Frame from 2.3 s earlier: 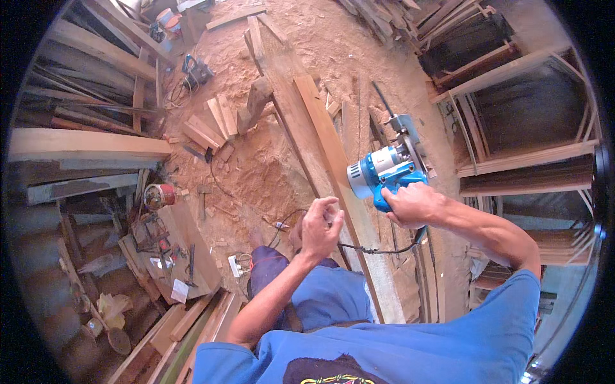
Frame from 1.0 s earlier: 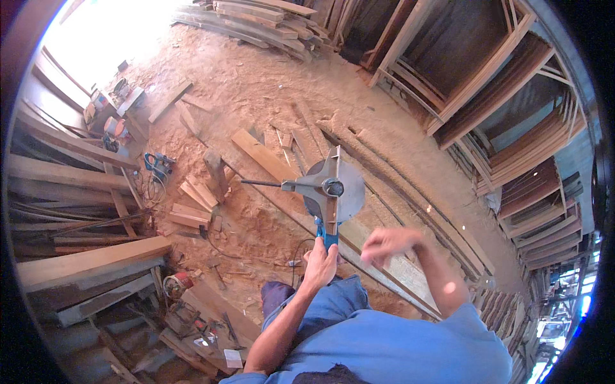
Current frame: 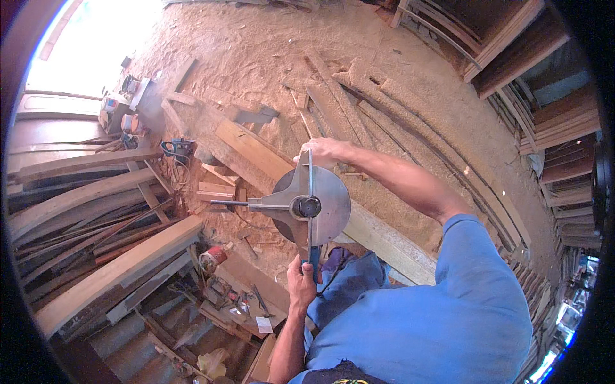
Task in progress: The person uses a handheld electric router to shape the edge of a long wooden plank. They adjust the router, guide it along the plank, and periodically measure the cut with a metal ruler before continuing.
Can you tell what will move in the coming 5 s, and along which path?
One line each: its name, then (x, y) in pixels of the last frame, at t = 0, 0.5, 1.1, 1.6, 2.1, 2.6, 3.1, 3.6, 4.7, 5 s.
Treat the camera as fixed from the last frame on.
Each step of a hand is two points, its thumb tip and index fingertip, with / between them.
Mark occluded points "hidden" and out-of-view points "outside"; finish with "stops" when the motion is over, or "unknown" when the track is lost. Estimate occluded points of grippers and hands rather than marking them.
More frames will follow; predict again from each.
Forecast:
blue and silver electric router: (309, 206) (308, 209) (308, 208) (308, 207) (308, 205) (307, 205) (309, 205) (303, 208) (288, 206) (289, 206)
long wooden plank with mortise: (273, 165) (273, 165) (273, 165) (273, 165) (277, 168) (277, 169) (276, 168) (279, 168) (345, 209) (345, 210)
left hand: (306, 263)/(314, 268) (307, 265)/(315, 265) (305, 265)/(314, 265) (307, 263)/(315, 264) (306, 262)/(316, 262) (305, 262)/(314, 263) (306, 262)/(315, 262) (323, 264)/(313, 264) (298, 261)/(295, 258) (299, 262)/(296, 257)
right hand: (294, 162)/(310, 159) (308, 163)/(312, 161) (309, 160)/(305, 159) (337, 209)/(319, 181) (335, 208)/(329, 178) (335, 218)/(312, 180) (329, 212)/(321, 181) (331, 186)/(318, 180) (333, 222)/(303, 175) (334, 223)/(301, 175)

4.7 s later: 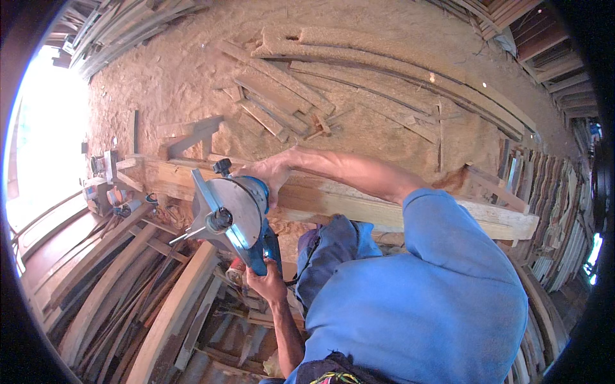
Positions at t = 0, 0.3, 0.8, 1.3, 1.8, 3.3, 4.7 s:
blue and silver electric router: (234, 213) (233, 213) (234, 214) (234, 214) (235, 213) (239, 217) (247, 197)
long wooden plank with mortise: (288, 188) (289, 189) (286, 192) (210, 181) stops
left hand: (265, 258)/(263, 255) (266, 259)/(263, 255) (266, 259)/(263, 255) (266, 259)/(264, 258) (268, 255)/(266, 257) (268, 260)/(265, 260) (279, 246)/(270, 244)
right hand: (278, 209)/(229, 180) (279, 209)/(228, 181) (281, 219)/(249, 179) (300, 195)/(286, 176) (240, 157)/(223, 149) (271, 200)/(252, 170) (234, 161)/(237, 154)

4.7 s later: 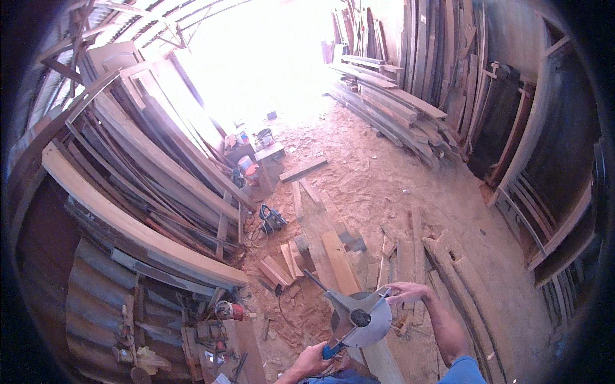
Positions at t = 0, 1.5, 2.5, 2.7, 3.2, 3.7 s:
blue and silver electric router: (359, 318) (363, 321) (376, 329) (378, 332) (382, 339) (382, 341)
left hand: (336, 357)/(329, 349) (353, 366)/(347, 355) (378, 294)/(363, 298) (375, 293)/(367, 299) (378, 297)/(376, 302) (377, 298)/(376, 302)
right hand: (383, 297)/(381, 293) (357, 363)/(353, 365) (388, 360)/(378, 363) (391, 362)/(381, 366) (395, 367)/(384, 372) (391, 370)/(382, 372)

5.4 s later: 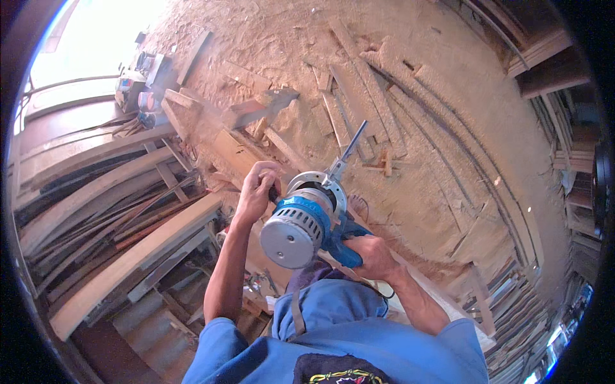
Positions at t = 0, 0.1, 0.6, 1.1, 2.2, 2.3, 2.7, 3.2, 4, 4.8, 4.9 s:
blue and silver electric router: (307, 219) (300, 211) (289, 216) (282, 207) (249, 188) (251, 185) (257, 179) (258, 179) (255, 183) stops
left hand: (276, 172)/(278, 166) (271, 164)/(273, 157) (254, 170)/(246, 169) (247, 161)/(235, 157) (205, 144)/(215, 147) (204, 144)/(215, 146) unknown
right hand: (348, 263)/(344, 247) (340, 254)/(338, 240) (340, 266)/(326, 243) (337, 257)/(320, 236) (304, 220)/(291, 206) (302, 219)/(288, 207) (300, 218)/(290, 209) (297, 216)/(289, 209) (294, 220)/(284, 212) stops

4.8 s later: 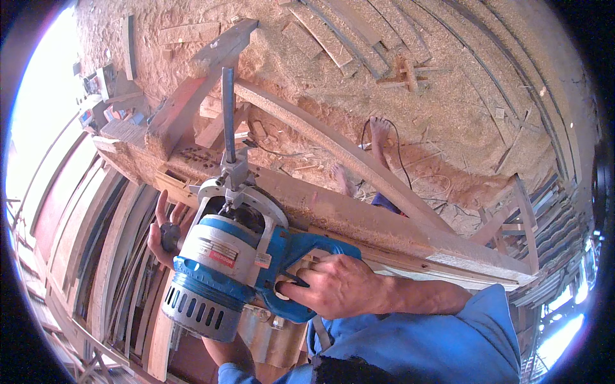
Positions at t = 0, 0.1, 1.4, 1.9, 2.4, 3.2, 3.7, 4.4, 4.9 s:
blue and silver electric router: (228, 262) (228, 262) (379, 207) (499, 209) (478, 198) (461, 182) (455, 178) (447, 187) (443, 189)
long wooden plank with mortise: (291, 240) (291, 240) (267, 242) (270, 248) (271, 245) (267, 241) (272, 240) (276, 231) (279, 228)
left hand: (147, 221)/(168, 192) (149, 225)/(167, 192) (282, 199)/(252, 213) (291, 217)/(260, 210) (289, 229)/(267, 206) (289, 238)/(264, 217) (288, 245)/(273, 224) stops
right hand: (301, 293)/(287, 286) (301, 293)/(287, 285) (417, 297)/(422, 270) (490, 272)/(504, 241) (484, 263)/(493, 232) (477, 250)/(486, 219) (475, 243)/(482, 216) (471, 248)/(477, 233) (468, 248)/(473, 231)

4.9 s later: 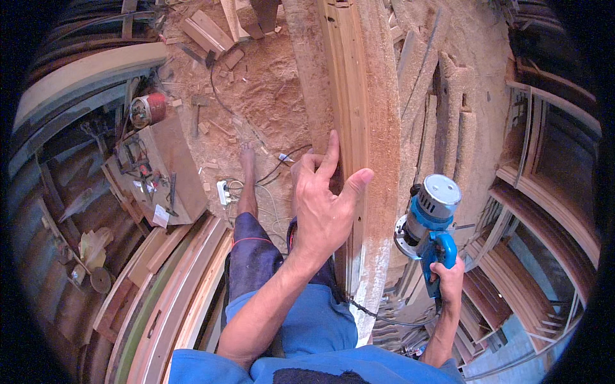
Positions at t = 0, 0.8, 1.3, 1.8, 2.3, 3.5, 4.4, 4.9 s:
blue and silver electric router: (429, 220) (427, 222) (445, 228) (470, 223) (449, 193) (415, 200) (410, 205) (410, 203)
long wooden plank with mortise: (354, 149) (351, 150) (357, 147) (375, 138) stops
left hand: (371, 175)/(331, 137) (368, 170)/(331, 134) (374, 167)/(333, 129) (384, 152)/(364, 116) (355, 157)/(341, 120) (343, 179)/(345, 123) (341, 189)/(344, 126) (335, 181)/(346, 129)
right hand: (433, 264)/(436, 254) (431, 264)/(434, 252) (437, 275)/(444, 263) (445, 289)/(455, 281) (424, 283)/(436, 271) (394, 267)/(406, 248) (386, 273)/(397, 250) (381, 271)/(389, 259)

